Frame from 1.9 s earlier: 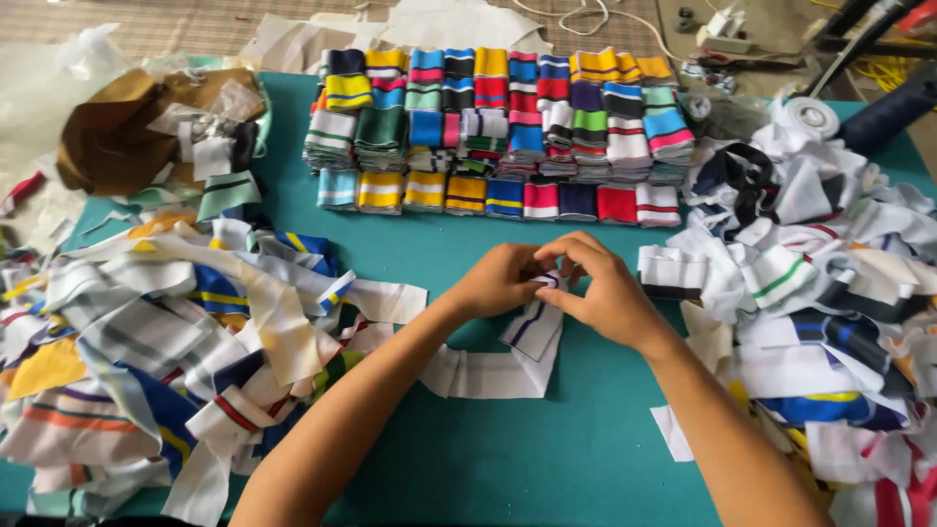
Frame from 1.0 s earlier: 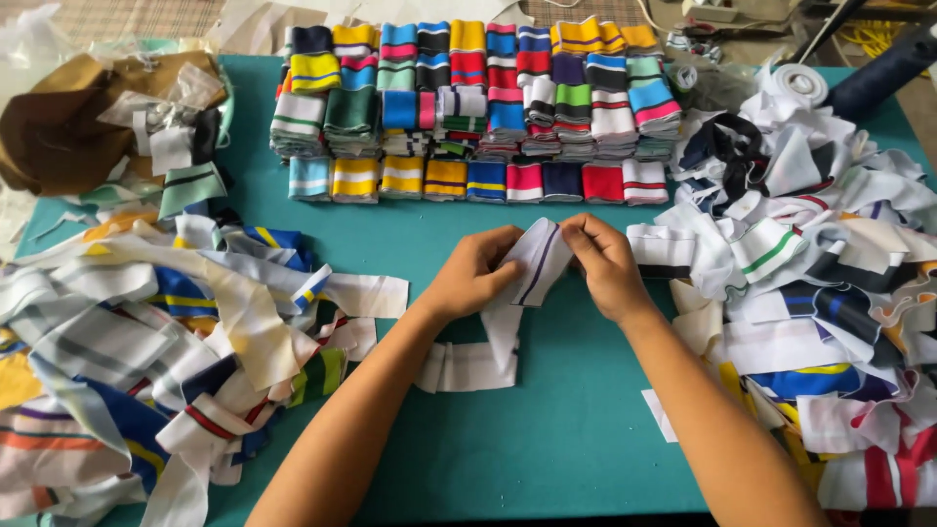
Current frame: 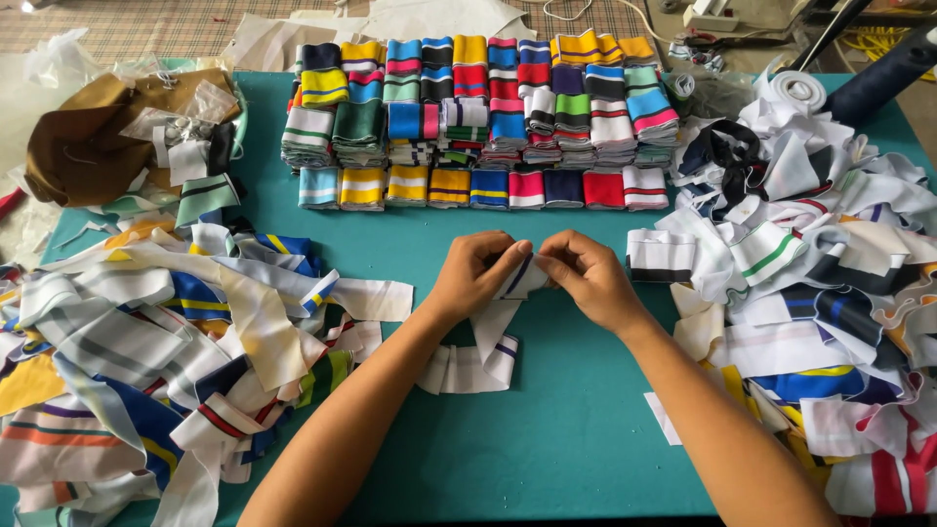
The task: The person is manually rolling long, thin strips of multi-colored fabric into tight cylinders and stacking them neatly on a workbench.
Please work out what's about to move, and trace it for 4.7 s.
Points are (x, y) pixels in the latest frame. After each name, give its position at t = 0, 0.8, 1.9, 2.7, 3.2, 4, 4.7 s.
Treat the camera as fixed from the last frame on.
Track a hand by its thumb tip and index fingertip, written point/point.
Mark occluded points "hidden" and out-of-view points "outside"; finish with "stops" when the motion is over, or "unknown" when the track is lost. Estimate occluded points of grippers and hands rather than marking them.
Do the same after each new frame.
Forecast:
left hand: (529, 243)/(520, 270) (532, 249)/(530, 262) (531, 248)/(529, 265) (530, 249)/(523, 272) (529, 249)/(524, 269) (531, 254)/(525, 264) (531, 263)/(525, 262)

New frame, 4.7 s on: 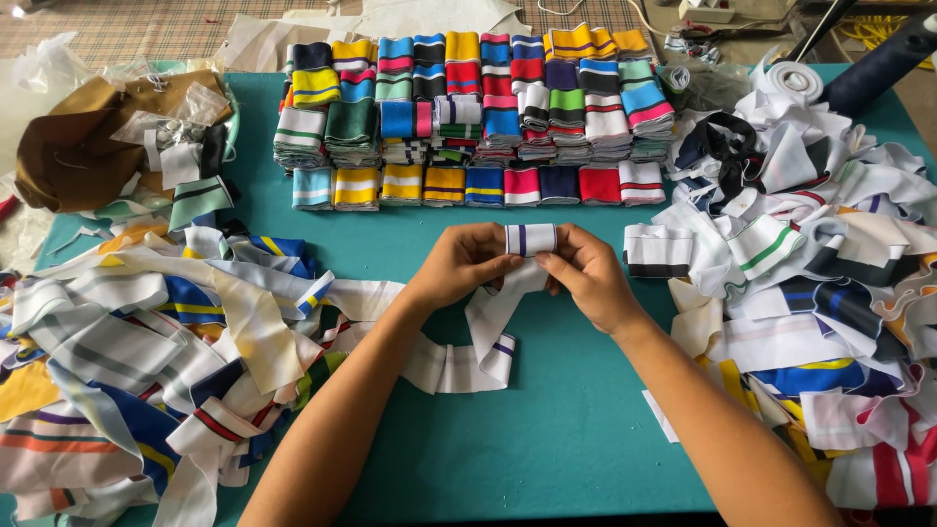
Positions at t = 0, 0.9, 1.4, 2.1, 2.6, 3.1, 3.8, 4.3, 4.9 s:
white fabric strip with purple stripe: (495, 307) (494, 307) (502, 308) (511, 308) (510, 309) stops
left hand: (526, 261)/(520, 260) (527, 257)/(527, 247) (531, 262)/(532, 256) (526, 260)/(527, 252) (525, 261)/(524, 257) (509, 252)/(528, 256) (522, 263)/(526, 252) (524, 253)/(525, 250) (528, 251)/(530, 248)

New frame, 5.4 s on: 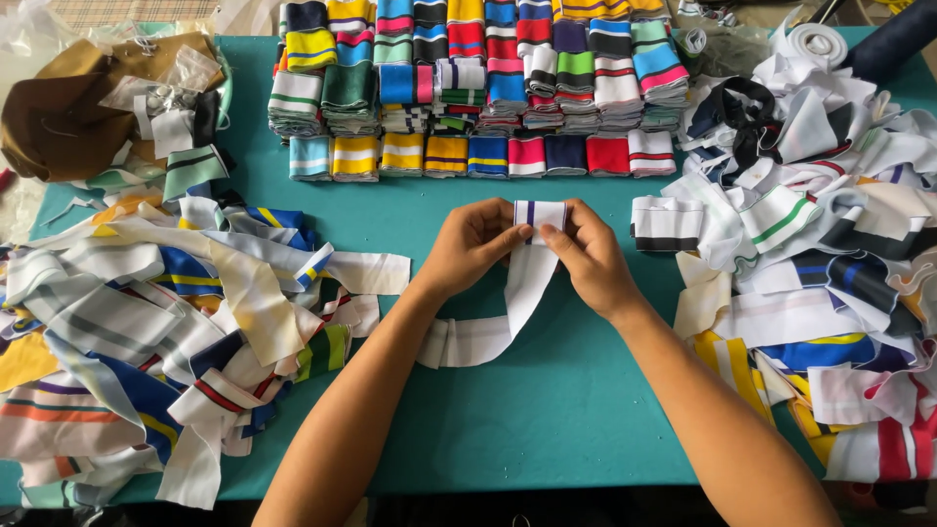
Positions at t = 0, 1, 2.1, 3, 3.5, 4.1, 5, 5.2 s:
white fabric strip with purple stripe: (526, 281) (522, 282) (554, 281) (543, 296) (546, 294) (541, 316) (534, 307) (530, 300)
left hand: (532, 230)/(530, 230) (530, 234)/(533, 222) (516, 344)/(524, 340) (536, 243)/(530, 247) (519, 243)/(522, 242) (528, 248)/(529, 233) (520, 241)/(520, 230) (521, 239)/(520, 229)
right hand: (545, 224)/(541, 228) (559, 229)/(539, 218) (604, 189)/(605, 192) (541, 233)/(537, 231) (552, 238)/(543, 235) (537, 242)/(542, 185) (540, 240)/(532, 239) (532, 240)/(527, 237)

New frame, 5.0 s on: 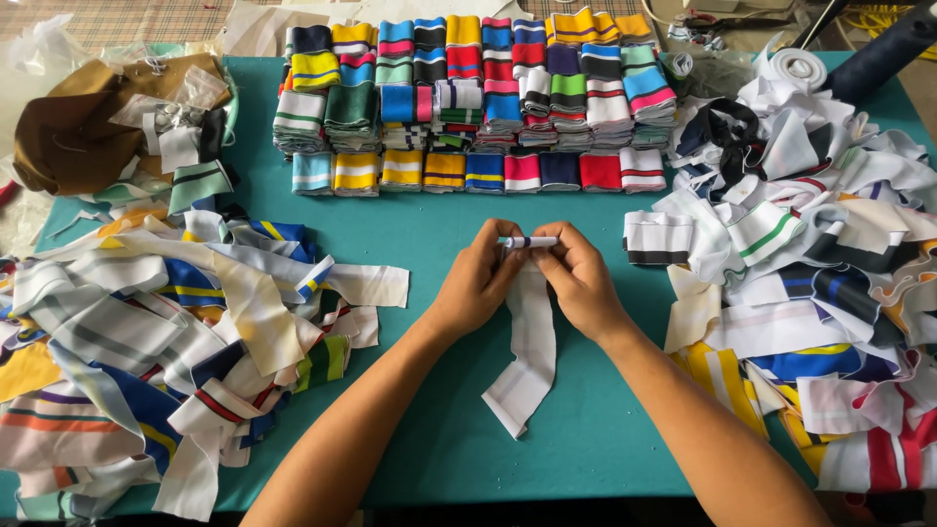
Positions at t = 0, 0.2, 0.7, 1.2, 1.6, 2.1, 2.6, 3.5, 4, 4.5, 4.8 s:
white fabric strip with purple stripe: (531, 315) (527, 308) (525, 302) (524, 313) (521, 311) (520, 313) (521, 311) (522, 289) stops
right hand: (537, 249)/(529, 248) (529, 250)/(524, 247) (533, 256)/(526, 240) (553, 255)/(533, 247) (539, 250)/(526, 240) (532, 252)/(525, 256) (543, 242)/(531, 255) (525, 241)/(525, 250) (541, 245)/(530, 243) (538, 250)/(535, 205) (533, 250)/(527, 211)

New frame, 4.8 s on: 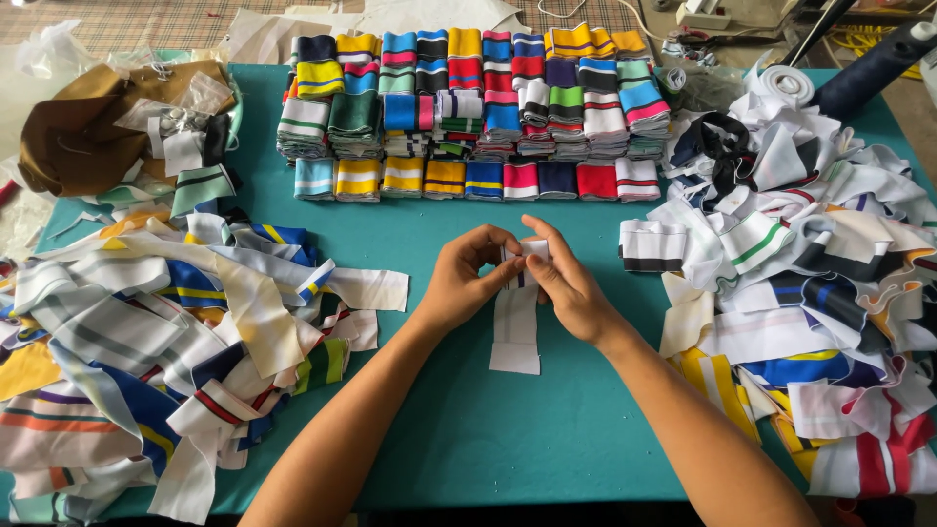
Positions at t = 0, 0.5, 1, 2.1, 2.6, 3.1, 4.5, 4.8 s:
white fabric strip with purple stripe: (517, 296) (525, 287) (527, 276) (529, 266) (529, 254) (528, 273) (553, 243) (492, 191)
left hand: (529, 261)/(523, 249) (522, 255)/(519, 237) (529, 268)/(524, 256) (534, 269)/(534, 244) (527, 258)/(525, 260) (525, 264)/(530, 254) (534, 285)/(524, 274) (533, 291)/(523, 285)
right hand: (532, 257)/(526, 219) (541, 246)/(531, 250) (532, 258)/(524, 254) (539, 256)/(535, 249) (535, 259)/(533, 249) (544, 259)/(533, 246) (562, 238)/(565, 232) (505, 187)/(505, 178)

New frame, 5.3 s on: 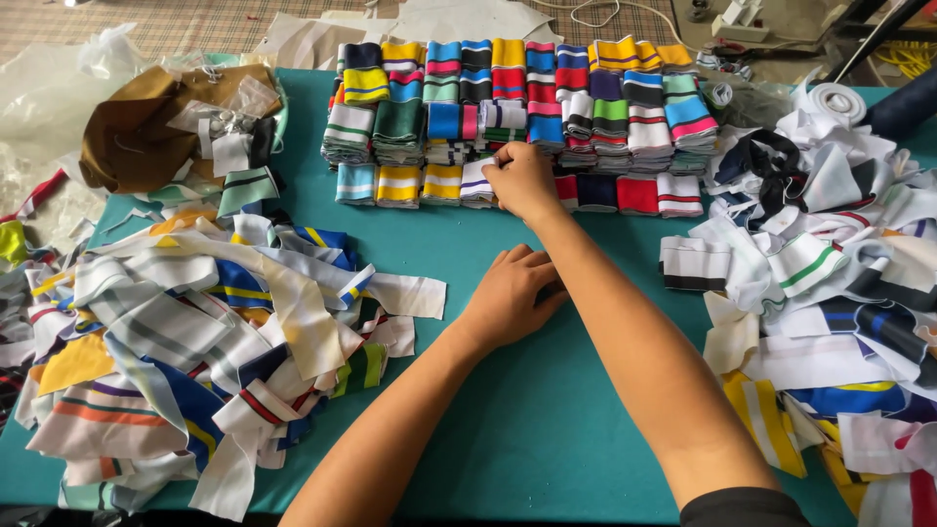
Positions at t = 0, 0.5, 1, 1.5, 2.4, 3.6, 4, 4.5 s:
white fabric strip with red stripe: (401, 294) (401, 294) (401, 294) (401, 294) (461, 302) (577, 243) (570, 303) (548, 302)
lime green fabric strip with dark stripe: (359, 369) (359, 369) (359, 369) (378, 365) (417, 356) (452, 366) (452, 366) (404, 309)
yellow and white fabric strip: hidden hidden hidden hidden (462, 275) (388, 231) (408, 291) (416, 287)
left hand: (564, 298)/(556, 293) (560, 296)/(555, 291) (560, 295)/(554, 290) (476, 293)/(470, 263) (477, 280)/(471, 279) (393, 257)/(380, 229) (521, 298)/(521, 269) (390, 318)/(384, 307)
right hand: (492, 167)/(490, 166) (501, 174)/(508, 174) (584, 274)/(593, 283) (581, 281)/(592, 286) (571, 284)/(578, 286) (787, 214)/(787, 222) (549, 325)/(557, 278) (577, 288)/(580, 274)

